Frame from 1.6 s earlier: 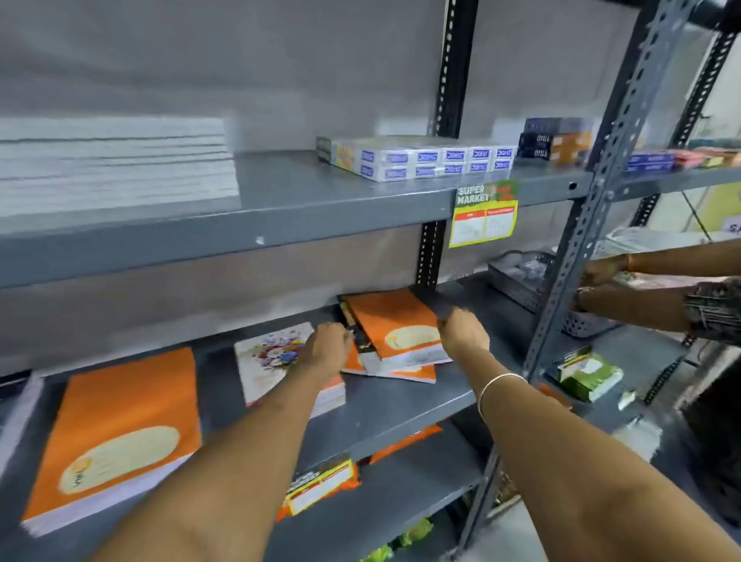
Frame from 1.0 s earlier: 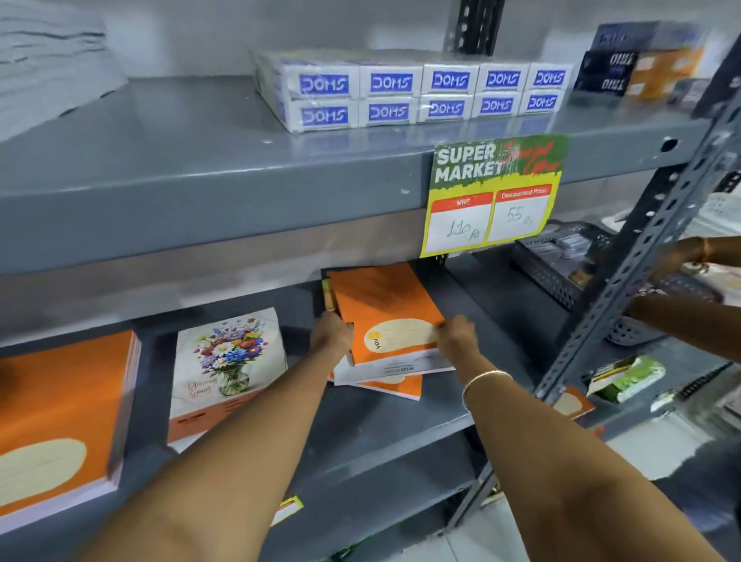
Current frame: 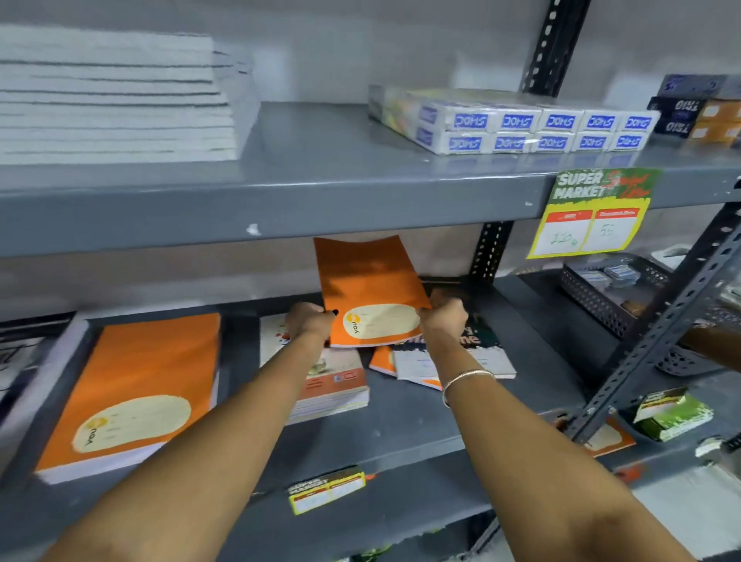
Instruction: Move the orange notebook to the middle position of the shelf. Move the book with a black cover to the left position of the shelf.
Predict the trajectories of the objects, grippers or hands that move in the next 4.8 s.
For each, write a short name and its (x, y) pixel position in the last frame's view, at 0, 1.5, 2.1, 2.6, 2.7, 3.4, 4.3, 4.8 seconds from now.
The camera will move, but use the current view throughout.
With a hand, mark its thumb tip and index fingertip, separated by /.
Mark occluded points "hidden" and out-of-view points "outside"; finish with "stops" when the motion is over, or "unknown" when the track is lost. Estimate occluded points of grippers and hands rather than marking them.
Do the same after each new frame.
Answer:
orange notebook: (370, 291) (149, 381) stops
black-cover book: (467, 342) (467, 342) (467, 342) (439, 326) (439, 326) (353, 292) outside outside
left hand: (333, 311)/(333, 320) (65, 419)/(68, 420) (287, 320)/(291, 324) (407, 343)/(393, 343) (401, 341)/(389, 343) (300, 312)/(304, 311) outside outside
right hand: (426, 308)/(423, 310) (198, 404)/(211, 401) (367, 316)/(372, 323) (491, 345)/(493, 345) (496, 348)/(498, 347) (421, 309)/(423, 304) (35, 393)/(6, 392) outside/(11, 430)

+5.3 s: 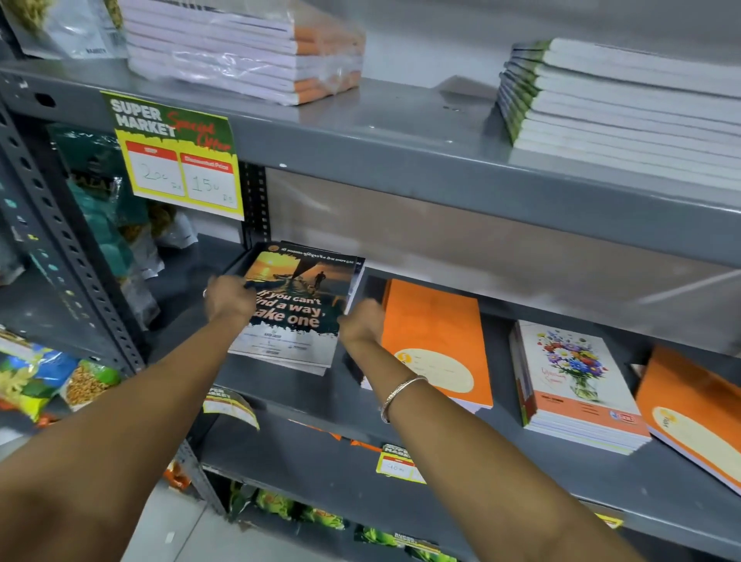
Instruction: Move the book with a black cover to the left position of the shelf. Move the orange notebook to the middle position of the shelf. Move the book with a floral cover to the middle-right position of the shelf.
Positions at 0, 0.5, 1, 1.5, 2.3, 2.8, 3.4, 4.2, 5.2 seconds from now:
orange notebook: (695, 411) (695, 411) (695, 417) (694, 409) (451, 332) (423, 339) (413, 340) stops
floral-cover book: outside outside outside outside outside outside outside outside (645, 376)
left hand: (252, 290)/(253, 291) (514, 293)/(513, 294) (677, 404)/(657, 398) (667, 389)/(637, 375) (417, 334)/(403, 329) (382, 349)/(376, 347) (545, 331)/(542, 337) (700, 429)/(687, 423) (543, 377)/(532, 369)
right hand: (355, 317)/(357, 313) (618, 339)/(618, 336) outside outside (527, 366)/(517, 371) (492, 379)/(484, 377) (626, 365)/(623, 366) outside (638, 397)/(668, 416)

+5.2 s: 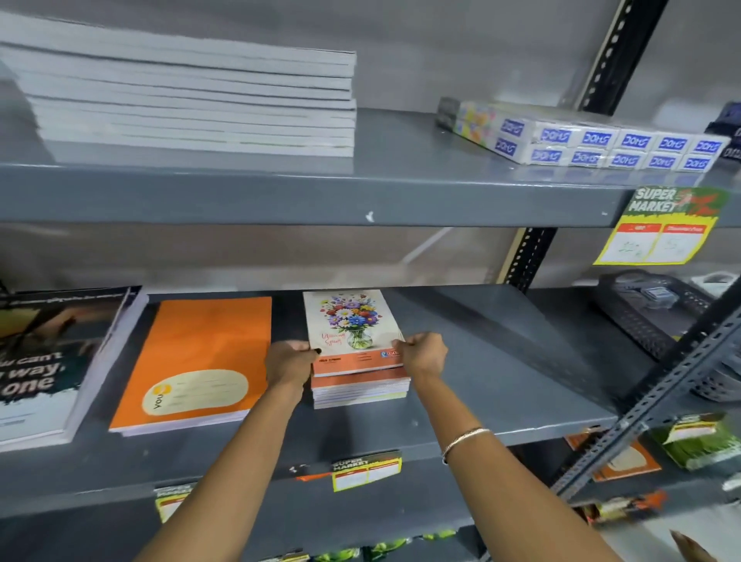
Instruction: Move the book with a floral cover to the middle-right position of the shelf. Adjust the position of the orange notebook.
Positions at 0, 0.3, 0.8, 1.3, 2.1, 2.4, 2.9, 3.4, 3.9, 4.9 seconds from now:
orange notebook: (201, 359) (201, 359) (201, 359) (201, 359) (201, 359) (201, 359) (201, 359) (218, 353) stops
floral-cover book: (353, 330) (350, 345) (351, 346) (354, 342) stops
left hand: (315, 355)/(311, 350) (312, 370)/(308, 364) (326, 401)/(313, 360) (320, 391)/(311, 357) (322, 387)/(313, 358) (322, 389)/(314, 358) (273, 378)/(258, 341) (126, 434)/(139, 384) (121, 426)/(131, 378) (118, 428)/(135, 386)
right hand: (398, 345)/(409, 354) (395, 356)/(396, 367) (388, 377)/(392, 349) (402, 388)/(399, 358) (402, 386)/(399, 359) (403, 386)/(400, 357) (360, 344)/(363, 309) (236, 420)/(241, 372) (241, 415)/(256, 367) (238, 413)/(252, 391)

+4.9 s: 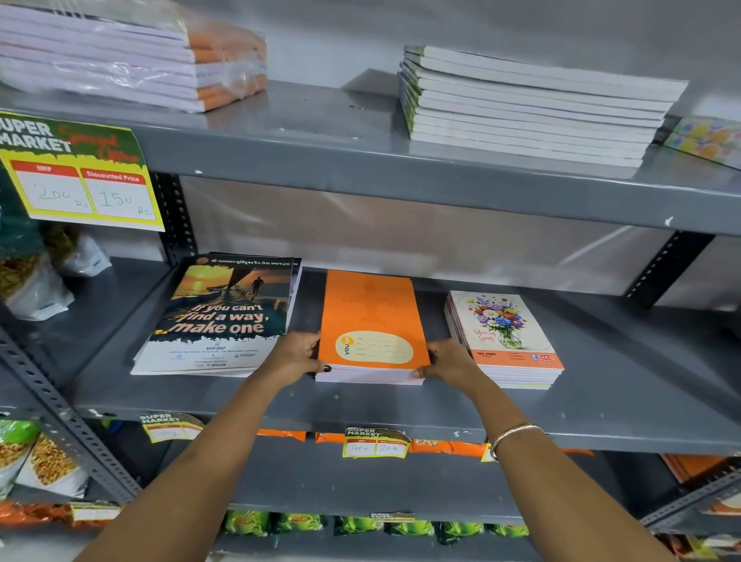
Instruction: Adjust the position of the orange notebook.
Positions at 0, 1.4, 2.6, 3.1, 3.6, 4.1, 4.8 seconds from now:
right hand: (411, 377)/(415, 361) (416, 377)/(419, 336) (418, 378)/(422, 335) (416, 377)/(419, 336) (420, 378)/(424, 336) (424, 380)/(423, 346) (419, 380)/(419, 353)

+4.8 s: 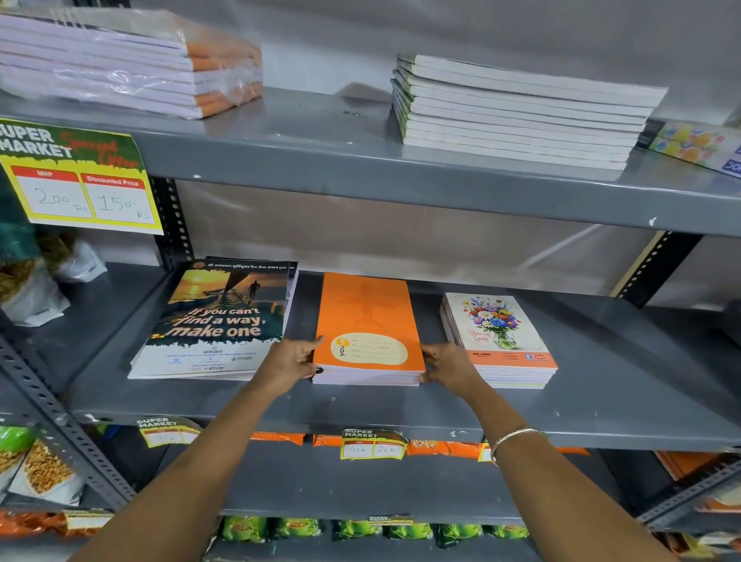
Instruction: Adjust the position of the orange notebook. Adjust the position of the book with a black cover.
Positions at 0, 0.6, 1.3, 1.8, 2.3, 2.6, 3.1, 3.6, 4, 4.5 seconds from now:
left hand: (312, 372)/(316, 340) (312, 373)/(316, 341) (318, 373)/(315, 345) (314, 369)/(303, 335) (186, 367)/(176, 312) (137, 392)/(158, 338) (140, 378)/(150, 332) (141, 376)/(156, 343) stops
right hand: (416, 381)/(415, 355) (418, 379)/(416, 352) (422, 376)/(418, 357) (417, 375)/(422, 336) (270, 351)/(274, 312) (255, 374)/(271, 329) (252, 370)/(271, 346) (257, 370)/(273, 349) stops

